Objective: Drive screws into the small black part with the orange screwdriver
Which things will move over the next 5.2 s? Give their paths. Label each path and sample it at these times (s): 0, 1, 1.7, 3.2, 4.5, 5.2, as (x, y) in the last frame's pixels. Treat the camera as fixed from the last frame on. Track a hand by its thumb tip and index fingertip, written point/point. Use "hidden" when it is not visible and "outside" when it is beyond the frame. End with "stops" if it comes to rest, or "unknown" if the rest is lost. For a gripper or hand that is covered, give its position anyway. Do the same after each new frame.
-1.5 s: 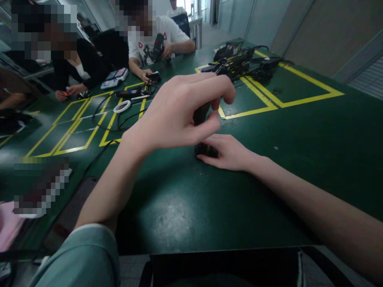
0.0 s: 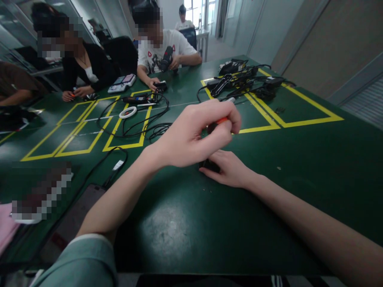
orange and black screwdriver: (217, 127) (214, 144) (217, 124) hidden hidden hidden
left hand: (230, 125)/(234, 142) (228, 139)/(239, 143) (222, 129)/(237, 134) (224, 129)/(239, 132) (231, 139)/(237, 137) (221, 143)/(249, 133)
right hand: (200, 170)/(199, 165) (201, 170)/(200, 166) (202, 171)/(196, 158) (203, 171)/(200, 161) stops

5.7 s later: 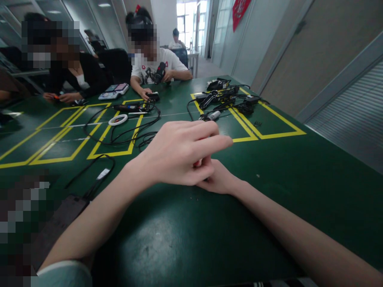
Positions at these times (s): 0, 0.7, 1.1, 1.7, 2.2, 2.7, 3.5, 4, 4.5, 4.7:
orange and black screwdriver: (198, 163) hidden hidden (190, 139) (191, 136) (195, 139) (199, 139) (194, 137) stops
left hand: (208, 153)/(221, 149) (206, 144)/(237, 128) (204, 138)/(229, 124) (205, 137)/(198, 138) (201, 133)/(205, 131) (202, 139)/(213, 130) (200, 139)/(216, 129) (201, 137)/(203, 138) (204, 138)/(196, 140) (197, 136)/(197, 139)
right hand: (189, 178)/(188, 172) (190, 177)/(188, 171) (192, 179)/(188, 168) (190, 179)/(196, 174) (188, 178)/(197, 171) (188, 177)/(196, 171) (188, 176)/(196, 172) stops

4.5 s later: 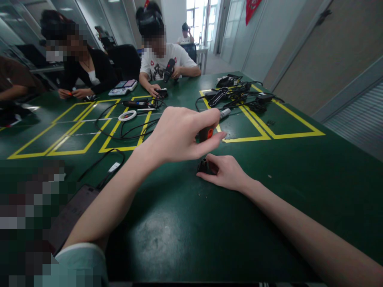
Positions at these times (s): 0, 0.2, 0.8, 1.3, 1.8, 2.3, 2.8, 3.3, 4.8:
left hand: (217, 134)/(208, 136) (210, 132)/(209, 135) (215, 133)/(213, 130) (226, 135)/(206, 135) (227, 148)/(221, 144) (222, 122)/(216, 137) (214, 105)/(222, 137) (221, 113)/(202, 131) (213, 131)/(220, 129)

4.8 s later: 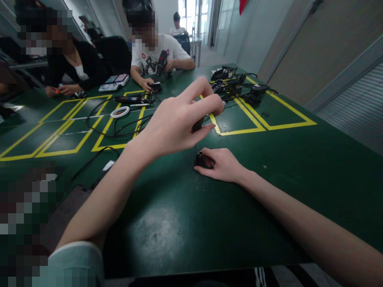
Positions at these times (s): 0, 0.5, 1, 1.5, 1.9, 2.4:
orange and black screwdriver: (198, 124) (200, 131) (199, 130) (201, 129) (201, 129) (212, 119)
left hand: (208, 123)/(215, 121) (210, 128)/(221, 122) (205, 127)/(228, 119) (208, 129)/(230, 120) (207, 128)/(221, 127) (215, 124)/(230, 122)

